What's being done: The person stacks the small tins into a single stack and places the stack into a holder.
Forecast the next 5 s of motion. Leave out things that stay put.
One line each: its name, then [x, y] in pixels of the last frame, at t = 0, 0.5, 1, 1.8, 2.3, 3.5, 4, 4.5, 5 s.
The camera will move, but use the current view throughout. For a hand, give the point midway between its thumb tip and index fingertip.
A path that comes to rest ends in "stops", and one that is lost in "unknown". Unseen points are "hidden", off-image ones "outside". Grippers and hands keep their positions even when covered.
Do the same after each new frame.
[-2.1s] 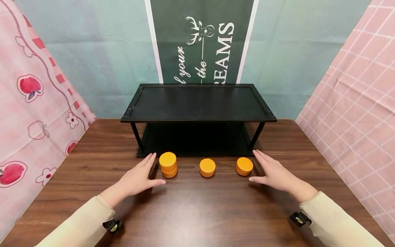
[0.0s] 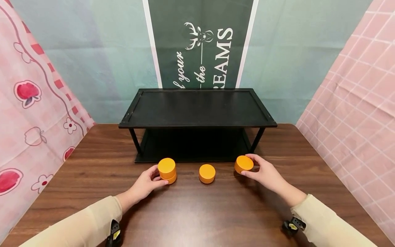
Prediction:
round orange tin: [244, 165] [243, 159] [236, 156] [223, 154] [215, 154] [193, 154] [183, 156] [176, 157] [169, 159]
right hand: [249, 166] [248, 159] [240, 157] [226, 154] [219, 154] [195, 154] [185, 156] [177, 157] [170, 159]

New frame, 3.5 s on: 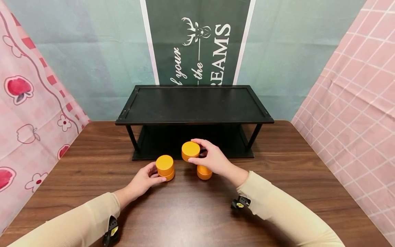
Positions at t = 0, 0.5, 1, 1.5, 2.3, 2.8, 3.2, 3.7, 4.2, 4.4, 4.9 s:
round orange tin: [191, 151] [181, 153] [174, 154] [167, 156] [164, 158] stops
right hand: [194, 151] [184, 154] [176, 154] [168, 156] [166, 158] [176, 157] [190, 156] [205, 154] [212, 165] [211, 168] [209, 172]

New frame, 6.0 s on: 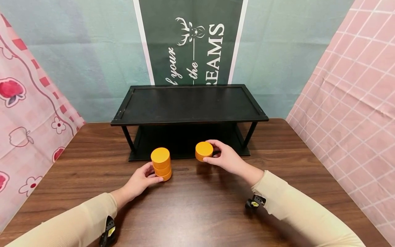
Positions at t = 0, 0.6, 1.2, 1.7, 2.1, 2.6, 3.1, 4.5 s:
round orange tin: [204, 151] [205, 143] [198, 144] [190, 145] [179, 146] [167, 148] [159, 150] [164, 149]
right hand: [208, 152] [207, 144] [200, 144] [190, 144] [181, 145] [170, 147] [163, 149] [171, 172]

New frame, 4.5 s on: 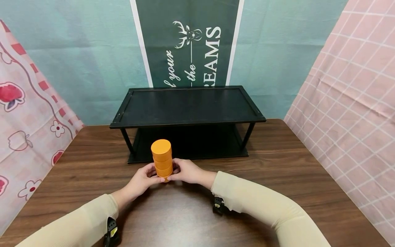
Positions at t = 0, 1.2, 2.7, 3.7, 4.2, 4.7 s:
pair of stacked orange tins: [164, 171] [186, 166] [197, 155] [199, 131] [198, 114] [197, 107]
round orange tin: [163, 163] [185, 155] [199, 142] [202, 113] [201, 96] [199, 90]
round orange tin: [162, 150] [185, 144] [199, 129] [203, 92] [202, 75] [201, 71]
left hand: [166, 173] [187, 167] [200, 156] [203, 130] [201, 114] [200, 107]
right hand: [170, 173] [191, 168] [203, 158] [205, 130] [204, 115] [203, 107]

